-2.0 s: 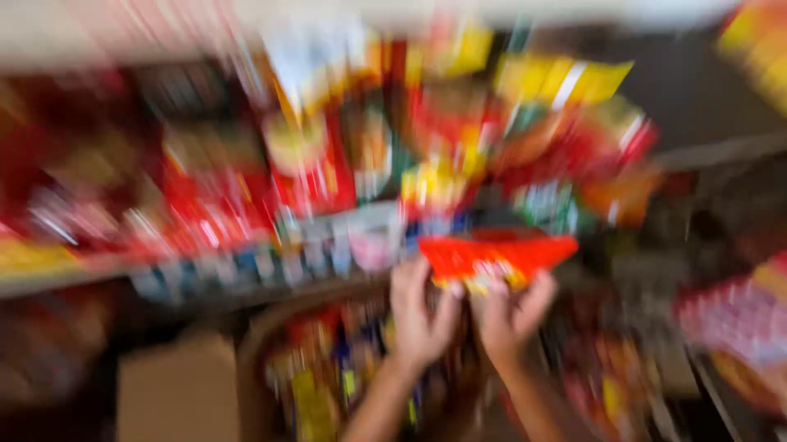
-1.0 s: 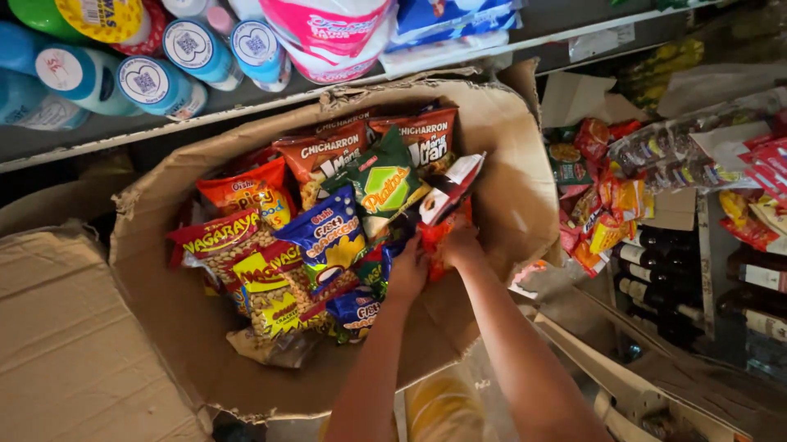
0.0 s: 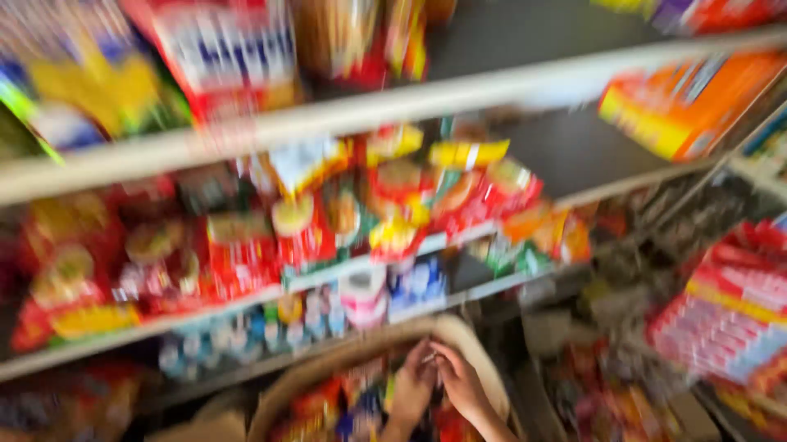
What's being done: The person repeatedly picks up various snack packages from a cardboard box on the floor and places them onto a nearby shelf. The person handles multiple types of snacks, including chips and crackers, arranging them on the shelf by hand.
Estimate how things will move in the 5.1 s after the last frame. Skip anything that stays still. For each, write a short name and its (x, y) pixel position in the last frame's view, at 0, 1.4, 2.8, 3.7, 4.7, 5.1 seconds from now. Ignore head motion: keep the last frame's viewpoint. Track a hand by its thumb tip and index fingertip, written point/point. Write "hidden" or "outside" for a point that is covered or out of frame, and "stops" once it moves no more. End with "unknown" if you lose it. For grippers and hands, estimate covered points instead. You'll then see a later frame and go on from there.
red Rinbee snack bag: hidden outside (400, 374) (389, 376) hidden hidden
left hand: (433, 361)/(429, 333) (437, 38)/outside (393, 381)/(378, 373) (396, 401)/(390, 376) (526, 47)/(511, 1) (391, 44)/outside
right hand: (439, 357)/(432, 342) (468, 1)/outside (410, 374)/(416, 369) (399, 388)/(391, 368) (541, 36)/(531, 15) (434, 48)/outside

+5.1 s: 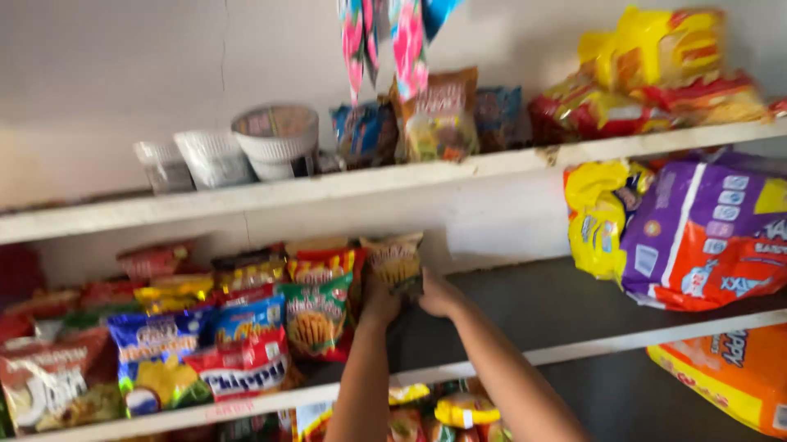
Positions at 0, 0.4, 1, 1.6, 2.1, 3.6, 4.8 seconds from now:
beige Potato Fries bag: (396, 263) (398, 250) outside outside outside hidden hidden
green Chicharron bag: hidden hidden (387, 249) hidden hidden (385, 261) (456, 363)
left hand: (391, 283)/(371, 258) (406, 267)/(382, 246) outside outside outside (409, 270)/(386, 258) (412, 387)/(374, 343)
right hand: (406, 290)/(402, 261) (404, 264)/(425, 226) outside outside outside (416, 279)/(403, 252) (476, 387)/(505, 352)

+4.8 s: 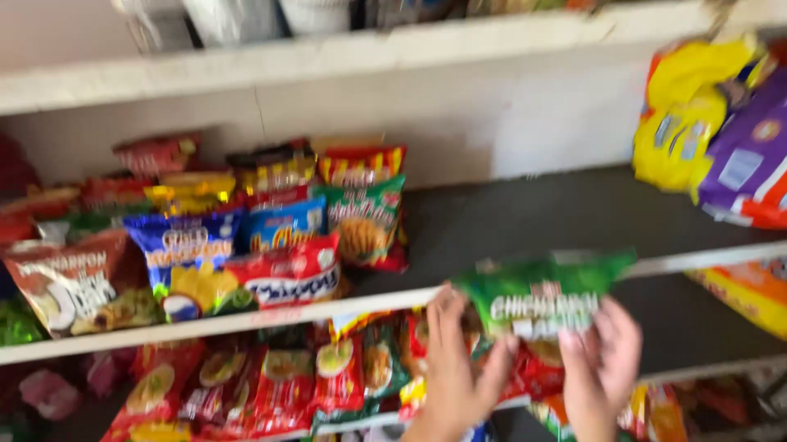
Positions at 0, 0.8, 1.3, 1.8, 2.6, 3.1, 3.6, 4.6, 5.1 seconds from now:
green Chicharron bag: (541, 307) outside outside hidden hidden outside stops
red Chippy bag: (289, 277) (289, 277) (289, 277) (289, 277) (244, 297) outside outside hidden hidden
green Potato Fries bag: (364, 222) (364, 222) (364, 222) (364, 222) (364, 222) (364, 222) (364, 222) (364, 222) (347, 227)
left hand: (504, 336)/(462, 288) outside outside outside/(374, 428) (288, 337)/(248, 288) outside outside outside/(359, 427) (357, 242)/(341, 211)
right hand: (567, 334)/(602, 299) outside outside outside/(383, 425) (329, 317)/(353, 266) outside outside outside/(375, 421) (363, 242)/(365, 206)

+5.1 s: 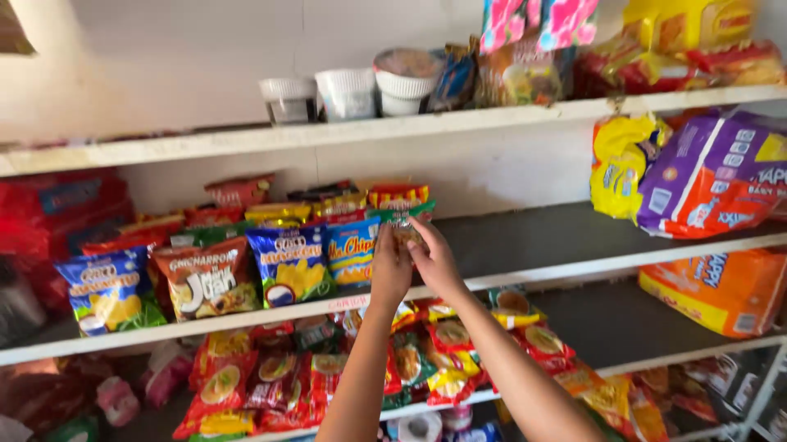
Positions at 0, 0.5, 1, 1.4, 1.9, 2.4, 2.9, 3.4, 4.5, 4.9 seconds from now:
green Potato Fries bag: (405, 230) (431, 223) (403, 414) outside outside hidden hidden hidden hidden hidden
red and yellow striped Oishi bag: (398, 198) (398, 198) (398, 198) (398, 198) (398, 198) (398, 198) (398, 198) (419, 216) outside outside
left hand: (402, 245)/(391, 223) (420, 249)/(390, 217) (393, 434)/(372, 403) outside outside (450, 402)/(447, 375) (435, 259)/(429, 236) (418, 247)/(388, 224) outside outside
right hand: (410, 243)/(411, 218) (439, 245)/(449, 215) (416, 431)/(414, 401) outside outside (447, 391)/(444, 369) (435, 255)/(430, 232) (421, 241)/(427, 215) outside outside

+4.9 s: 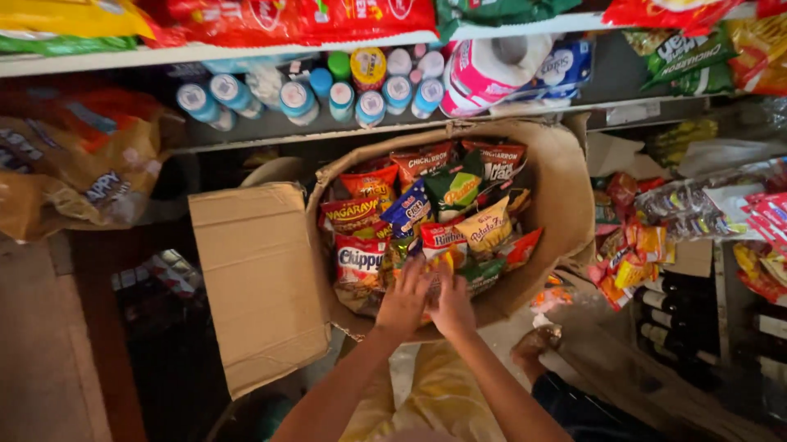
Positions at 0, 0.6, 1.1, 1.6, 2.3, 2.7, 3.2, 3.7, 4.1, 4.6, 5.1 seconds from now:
red and yellow striped Oishi bag: (430, 280) (411, 340) stops
orange-red snack bag with yellow center: hidden hidden hidden hidden hidden hidden (495, 296) (467, 290) (467, 274) (482, 308) (482, 308)
left hand: (416, 301)/(428, 266) (417, 284)/(409, 250) (663, 211)/(678, 104) unknown
right hand: (427, 298)/(445, 261) (426, 282)/(430, 248) (678, 196)/(659, 111) unknown

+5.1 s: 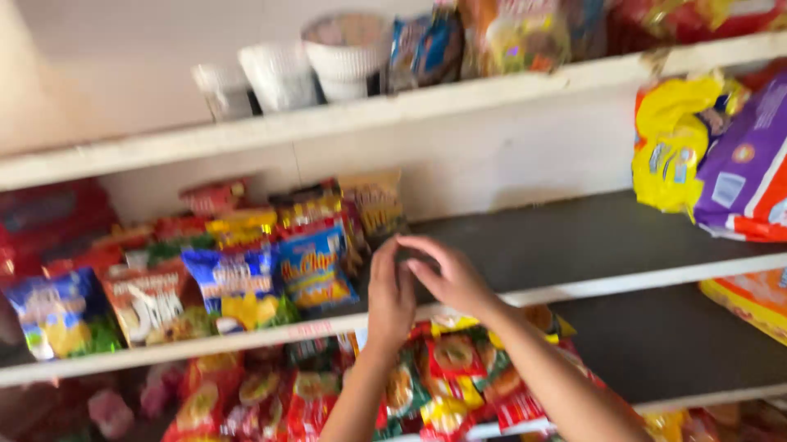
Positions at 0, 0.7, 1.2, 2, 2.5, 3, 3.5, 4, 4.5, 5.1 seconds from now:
beige Potato Fries bag: (374, 204) (383, 201) (428, 175) outside outside outside hidden hidden hidden hidden
yellow and orange snack bag: hidden hidden (343, 198) (343, 198) (343, 198) (343, 198) (343, 198) (376, 235) (391, 218) (461, 303)
left hand: (402, 267)/(396, 239) (403, 228)/(371, 205) (418, 200)/(400, 181) outside outside outside (427, 335)/(419, 297) (401, 223)/(403, 222) (395, 223)/(372, 219) (453, 332)/(426, 281)
right hand: (412, 264)/(403, 239) (395, 220)/(403, 192) (433, 197)/(436, 186) outside outside outside (435, 335)/(426, 299) (410, 241)/(405, 221) (397, 223)/(406, 200) (505, 311)/(512, 278)

